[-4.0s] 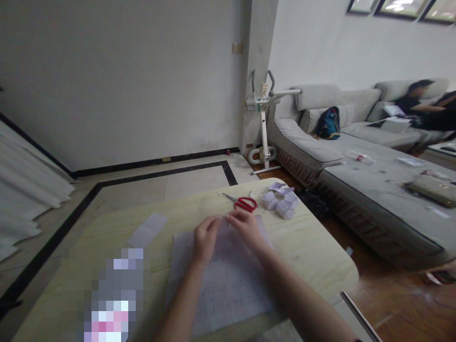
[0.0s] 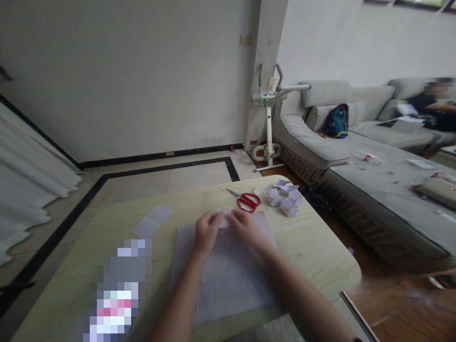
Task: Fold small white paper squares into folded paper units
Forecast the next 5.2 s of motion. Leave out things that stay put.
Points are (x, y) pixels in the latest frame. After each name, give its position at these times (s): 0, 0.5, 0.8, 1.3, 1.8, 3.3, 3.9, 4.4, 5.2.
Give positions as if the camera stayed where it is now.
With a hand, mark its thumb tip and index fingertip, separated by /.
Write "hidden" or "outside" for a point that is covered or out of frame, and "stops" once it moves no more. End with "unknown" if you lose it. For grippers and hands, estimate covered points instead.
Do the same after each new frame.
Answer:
left hand: (223, 213)/(223, 219) (222, 213)/(222, 218) (223, 212)/(223, 218) (222, 213)/(223, 217) (220, 211)/(220, 218) (228, 218)/(229, 225) (229, 217)/(228, 226) (228, 216)/(229, 222) (232, 219)/(233, 224)
right hand: (228, 215)/(232, 224) (227, 216)/(231, 225) (228, 216)/(233, 226) (228, 215)/(233, 226) (228, 215)/(232, 223) (235, 213)/(240, 222) (235, 213)/(239, 222) (231, 214)/(231, 214) (231, 213)/(232, 216)

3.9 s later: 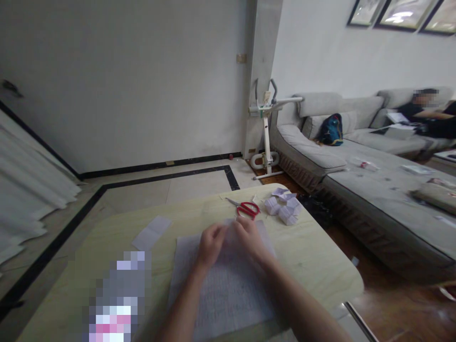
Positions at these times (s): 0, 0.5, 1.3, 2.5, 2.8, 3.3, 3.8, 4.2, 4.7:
small white paper square: (229, 228) (228, 226) (230, 226) (224, 227) (225, 227) (227, 226) (227, 230) (225, 232) (220, 228)
left hand: (228, 227)/(227, 236) (227, 226)/(229, 231) (231, 228)/(233, 233) (221, 222)/(222, 223) (224, 223)/(223, 225) (225, 223)/(225, 224) (225, 224)/(224, 231) (223, 223)/(222, 232) (217, 221)/(218, 231)
right hand: (234, 223)/(238, 232) (231, 223)/(230, 223) (231, 222)/(232, 225) (229, 223)/(231, 227) (228, 224)/(230, 228) (233, 225)/(234, 223) (229, 224)/(233, 229) (228, 224)/(231, 231) (225, 229)/(229, 239)

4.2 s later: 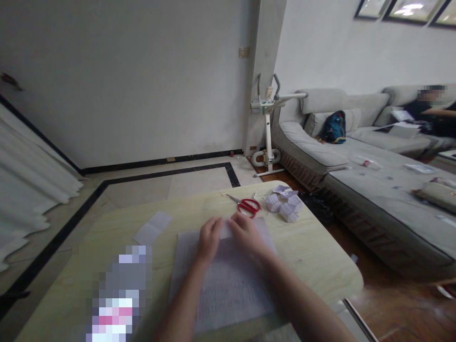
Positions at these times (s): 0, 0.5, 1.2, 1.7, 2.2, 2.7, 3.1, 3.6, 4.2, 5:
small white paper square: (226, 228) (221, 224) (223, 222) (230, 225) (230, 223) (226, 225) (228, 224) (228, 224) (228, 225) (225, 218)
left hand: (224, 219)/(223, 228) (218, 217)/(219, 227) (219, 218)/(221, 224) (227, 220)/(229, 222) (227, 221)/(229, 222) (221, 222)/(224, 222) (223, 224)/(226, 228) (222, 223)/(225, 225) (222, 222)/(224, 223) (225, 218)/(224, 213)
right hand: (229, 220)/(232, 227) (226, 225)/(230, 235) (224, 231)/(229, 235) (234, 216)/(234, 221) (234, 217)/(235, 216) (234, 221)/(228, 217) (234, 220)/(228, 215) (231, 222)/(228, 220) (232, 221)/(230, 220) (230, 224)/(224, 220)

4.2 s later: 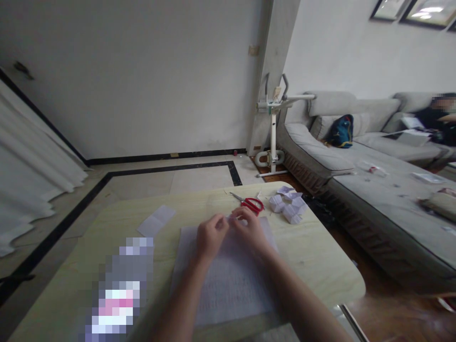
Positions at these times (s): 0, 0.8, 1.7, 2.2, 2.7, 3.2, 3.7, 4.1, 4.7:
left hand: (225, 220)/(226, 220) (229, 216)/(227, 210) (236, 221)/(233, 214) (233, 220)/(233, 213) (232, 218)/(232, 218) (229, 217)/(230, 219) stops

